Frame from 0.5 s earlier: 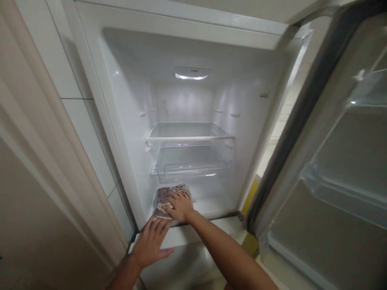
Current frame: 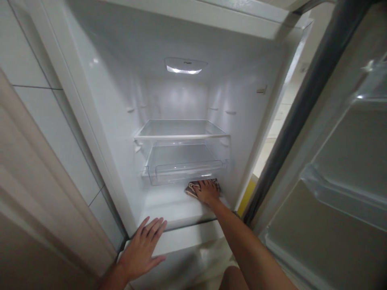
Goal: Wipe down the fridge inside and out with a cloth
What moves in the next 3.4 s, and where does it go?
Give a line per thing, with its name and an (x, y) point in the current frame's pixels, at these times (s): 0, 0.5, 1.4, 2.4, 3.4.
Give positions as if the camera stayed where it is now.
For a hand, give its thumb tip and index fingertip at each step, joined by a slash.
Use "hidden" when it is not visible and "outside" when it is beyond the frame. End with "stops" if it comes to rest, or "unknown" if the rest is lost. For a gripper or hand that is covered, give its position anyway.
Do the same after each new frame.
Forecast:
gray-brown patterned cloth: (202, 188) (184, 176) (68, 97) outside (137, 234)
left hand: (165, 254)/(168, 223) (163, 255)/(166, 224) (138, 221)/(114, 212) unknown

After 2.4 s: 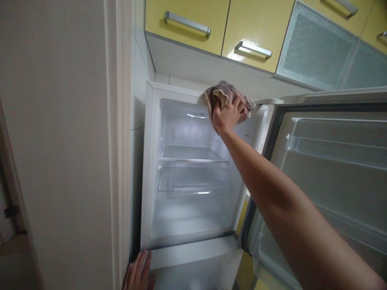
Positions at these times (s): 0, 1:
gray-brown patterned cloth: (227, 100) (150, 246)
right hand: (219, 100)/(227, 91) (147, 277)/(143, 262)

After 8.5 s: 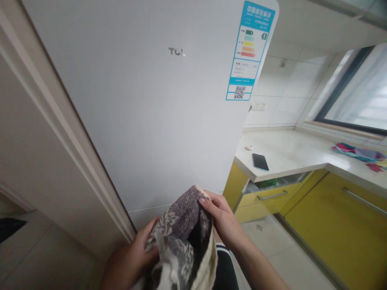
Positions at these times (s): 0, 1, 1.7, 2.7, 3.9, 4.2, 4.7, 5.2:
gray-brown patterned cloth: (184, 240) (170, 233) (162, 242) (174, 245) (165, 239) (160, 232) (163, 231) (165, 235)
right hand: (199, 198)/(195, 207) (209, 180)/(206, 183) (166, 220)/(166, 216) (183, 218)/(179, 221) (166, 223)/(167, 206) (170, 236)/(173, 202) (172, 237)/(172, 196) (186, 225)/(178, 213)

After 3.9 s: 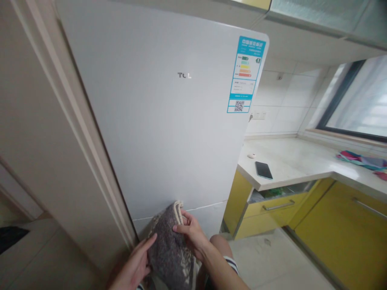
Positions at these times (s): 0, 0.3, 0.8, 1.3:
gray-brown patterned cloth: (171, 248) (165, 241) (168, 240) (171, 243)
left hand: (155, 230)/(157, 228) (160, 234)/(150, 215) (157, 244)/(158, 217) (157, 242)/(158, 224)
right hand: (172, 231)/(172, 213) (175, 245)/(178, 211) (178, 246)/(178, 203) (191, 233)/(184, 221)

